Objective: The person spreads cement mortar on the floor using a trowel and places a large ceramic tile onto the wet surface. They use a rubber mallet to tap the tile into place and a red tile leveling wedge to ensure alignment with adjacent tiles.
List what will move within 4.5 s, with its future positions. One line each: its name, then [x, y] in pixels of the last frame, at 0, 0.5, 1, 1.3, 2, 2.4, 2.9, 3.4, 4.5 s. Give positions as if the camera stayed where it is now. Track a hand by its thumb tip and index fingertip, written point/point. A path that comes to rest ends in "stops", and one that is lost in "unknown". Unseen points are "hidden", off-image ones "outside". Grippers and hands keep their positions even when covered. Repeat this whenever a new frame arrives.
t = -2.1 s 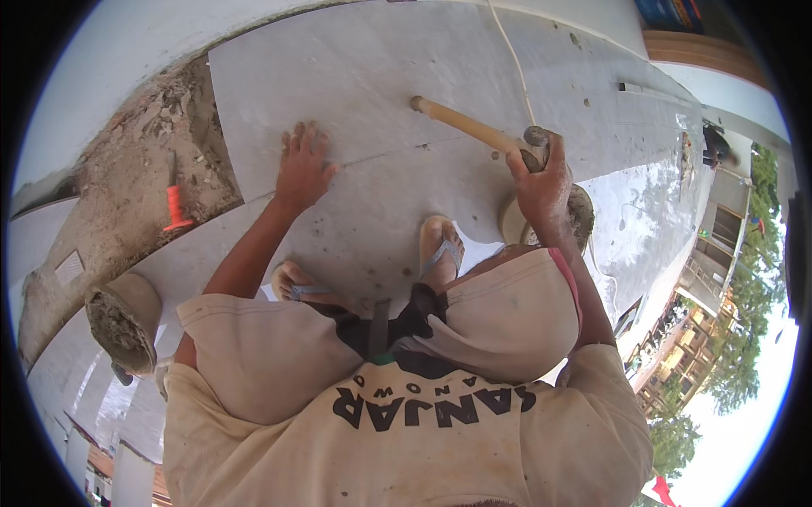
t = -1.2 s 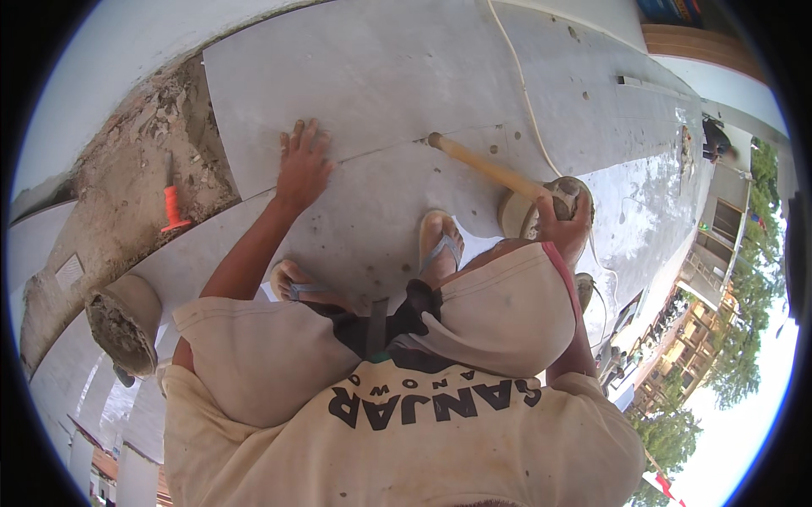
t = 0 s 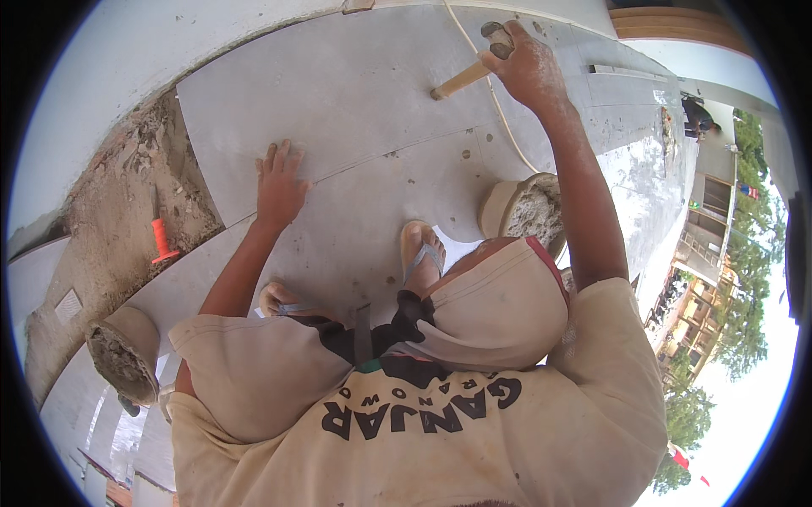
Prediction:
hammer with wooden handle: [475, 72] [490, 47] [493, 25] [488, 10] [446, 20] [404, 37] [265, 33] [197, 84] [440, 1]
left hand: [304, 182]/[301, 149] [306, 184]/[304, 142] [318, 178]/[312, 124] [322, 176]/[311, 119] [328, 168]/[312, 115] [334, 159]/[308, 113] [341, 158]/[313, 116] [342, 157]/[311, 116] [343, 157]/[313, 109]
right hand: [488, 54]/[509, 29] [495, 37]/[521, 15] [502, 6]/outside outside outside [418, 13]/outside [286, 9]/outside [200, 70]/[195, 29] outside

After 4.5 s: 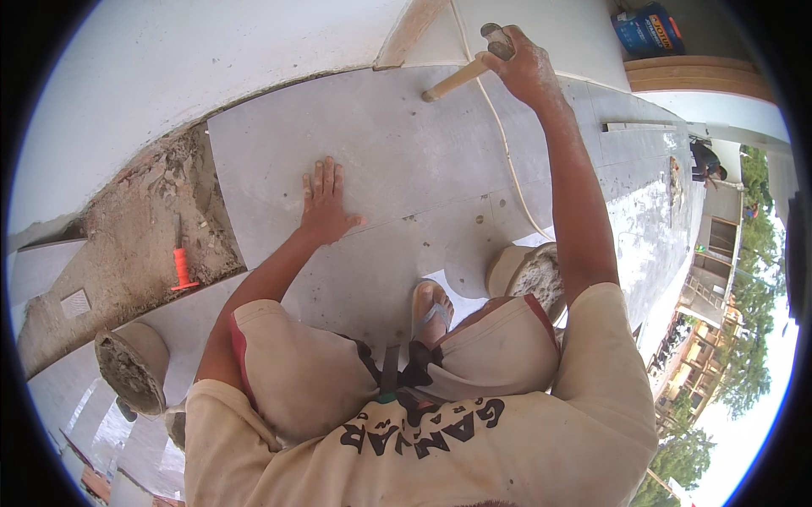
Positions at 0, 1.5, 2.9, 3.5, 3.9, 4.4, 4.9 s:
hammer with wooden handle: [467, 74] [505, 124] [545, 183] [546, 186] [546, 181] [550, 180] [547, 164]
left hand: [363, 215]/[338, 165] [405, 166]/[385, 115] unknown
right hand: [486, 53]/[504, 30] [504, 146]/[519, 120] [550, 198]/[558, 192] [551, 204]/[561, 192] [550, 194]/[560, 186] [552, 194]/[560, 185] [545, 174]/[555, 165]

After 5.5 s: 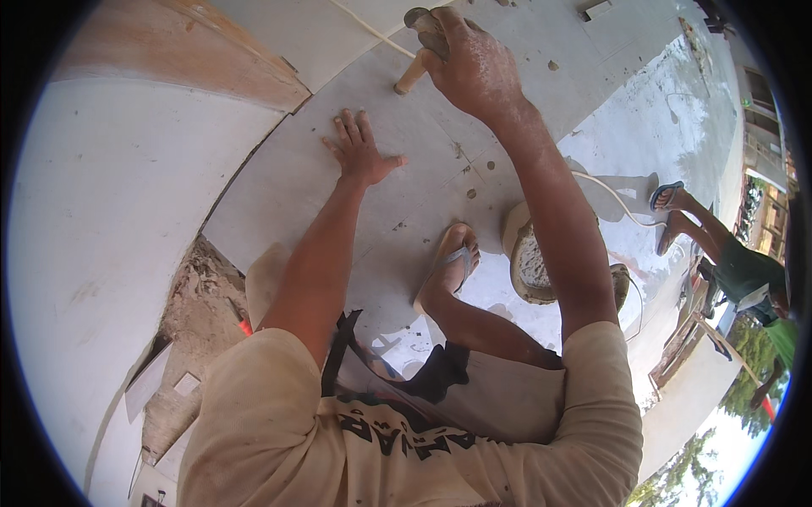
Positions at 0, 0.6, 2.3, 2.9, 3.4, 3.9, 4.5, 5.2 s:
hammer with wooden handle: [417, 66] [430, 112] [397, 292] [395, 303] stops
pointed trowel with wooden handle: hidden hidden [334, 412] [329, 419] [272, 413] [323, 251] [367, 184] [444, 162]
right hand: [430, 50]/[439, 22] [458, 96]/[472, 59] [415, 254]/[392, 233] [374, 267]/[356, 244] [301, 356]/[308, 343] [324, 301]/[323, 299] [378, 249]/[374, 213] [429, 217]/[435, 206]

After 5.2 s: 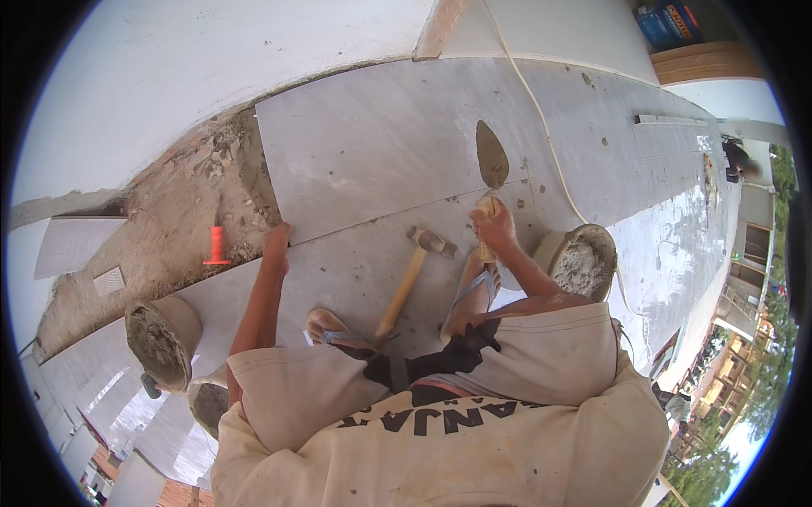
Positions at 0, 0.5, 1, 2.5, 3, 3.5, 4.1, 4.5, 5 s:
pointed trowel with wooden handle: [491, 183] [515, 198] [507, 184] [504, 193] [498, 186] [505, 181] [547, 133] [554, 81] [565, 165]
large gray ceramic tile: [387, 137] [383, 140] [381, 134] [387, 148] [385, 147] [388, 145] [395, 119] [367, 70] [378, 49]
left hand: [290, 226]/[290, 227] [284, 231]/[284, 236] [273, 215]/[282, 231] [273, 211]/[273, 219] [274, 210]/[278, 228] [262, 206]/[268, 216] [229, 191]/[225, 179] [201, 133]/[194, 124] [193, 92]/[182, 94]
right hand: [474, 211]/[481, 206] [491, 214]/[495, 212] [484, 189]/[486, 189] [486, 201]/[490, 196] [483, 187]/[486, 186] [489, 182]/[492, 182] [534, 135]/[537, 134] [552, 69]/[547, 60] [551, 178]/[551, 173]

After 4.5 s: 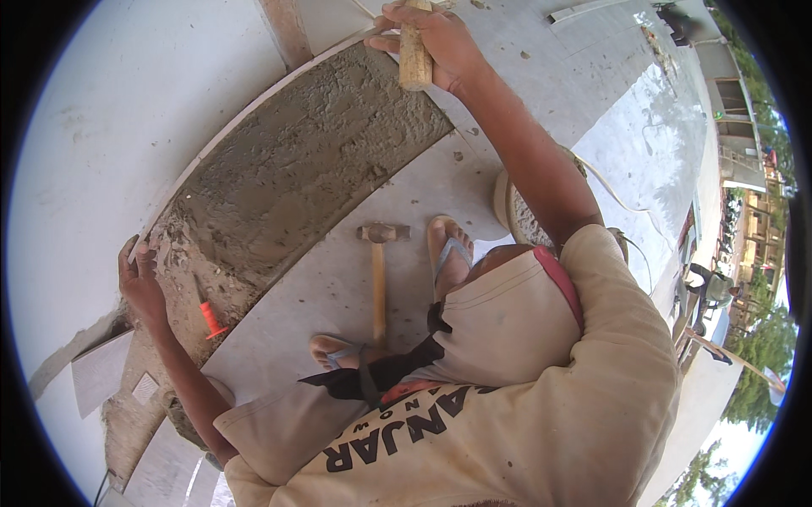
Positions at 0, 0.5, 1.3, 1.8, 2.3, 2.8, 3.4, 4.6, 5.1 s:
pointed trowel with wooden handle: [416, 25] [484, 99] [426, 145] [432, 133] [394, 162] [398, 178] stops
large gray ceramic tile: [241, 118] [241, 95] [239, 91] [234, 93] [231, 95] [229, 94] [228, 96] stops
left hand: [142, 243]/[137, 237] [119, 217]/[115, 220] [117, 217]/[114, 221] [116, 211]/[113, 215] stops
right hand: [392, 18]/[388, 13] [467, 120]/[470, 114] [421, 173]/[435, 153] [432, 162]/[443, 142] [398, 197]/[405, 170] [455, 134]/[460, 131] [474, 124]/[475, 123] [465, 128]/[469, 127] [464, 129]/[462, 130]

